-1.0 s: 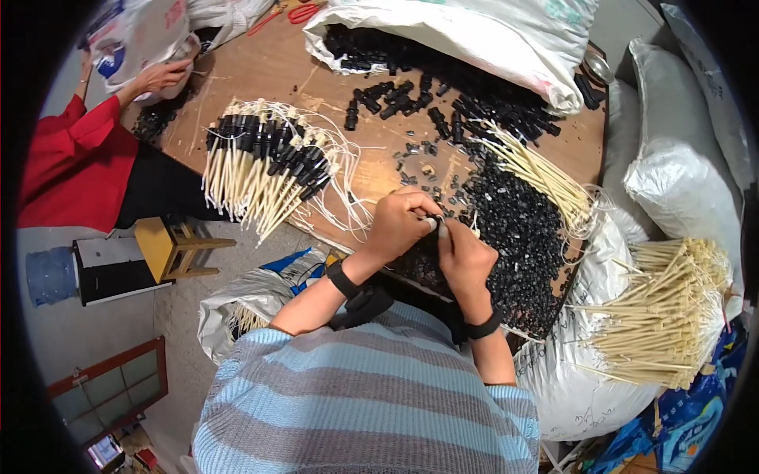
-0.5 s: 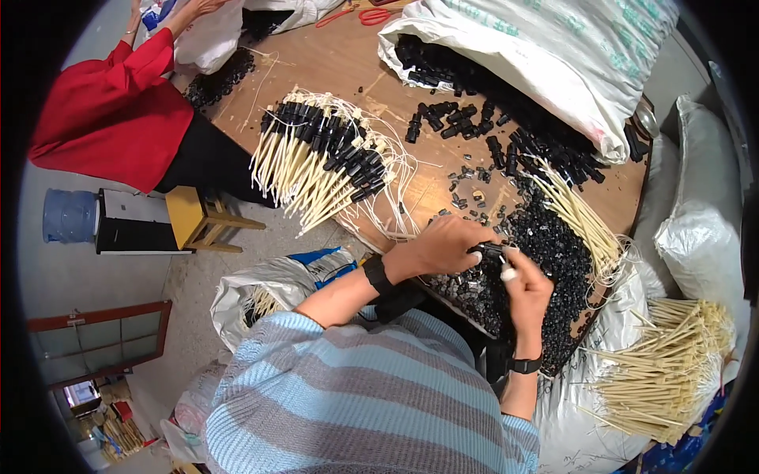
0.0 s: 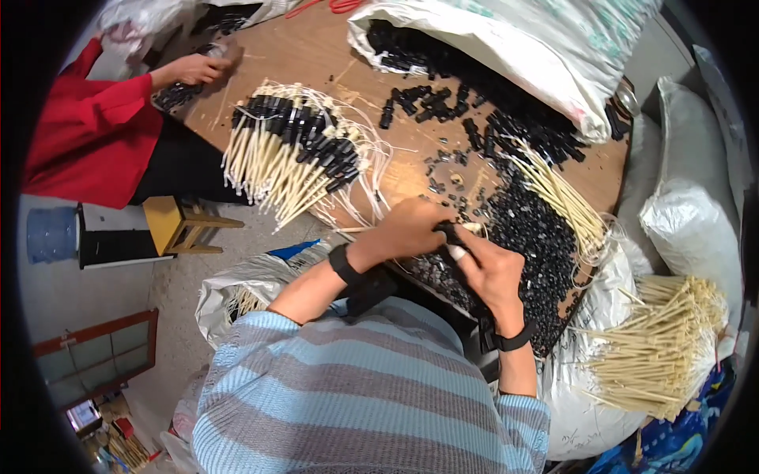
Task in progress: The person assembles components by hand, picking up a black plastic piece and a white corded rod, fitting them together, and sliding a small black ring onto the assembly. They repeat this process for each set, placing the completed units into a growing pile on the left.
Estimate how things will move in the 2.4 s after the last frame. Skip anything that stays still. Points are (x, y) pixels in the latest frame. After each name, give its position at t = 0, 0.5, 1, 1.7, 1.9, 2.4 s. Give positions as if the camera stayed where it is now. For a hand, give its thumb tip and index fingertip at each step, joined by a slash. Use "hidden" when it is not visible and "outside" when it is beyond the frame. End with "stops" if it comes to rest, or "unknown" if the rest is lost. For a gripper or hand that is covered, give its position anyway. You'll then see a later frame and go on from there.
corded white rod with black fitting attached: (448, 231) (369, 166) (358, 172) (343, 181) stops
white corded rod: hidden hidden hidden (489, 204) (480, 211) (414, 201)
left hand: (439, 235)/(451, 222) (357, 166)/(363, 154) (423, 131)/(433, 110) (436, 173)/(452, 158) (435, 169)/(454, 162) (470, 230)/(489, 217)
right hand: (462, 245)/(462, 228) (445, 215)/(442, 202) (535, 208)/(540, 203) (509, 235)/(507, 219) (499, 238)/(496, 224) (494, 225)/(503, 211)

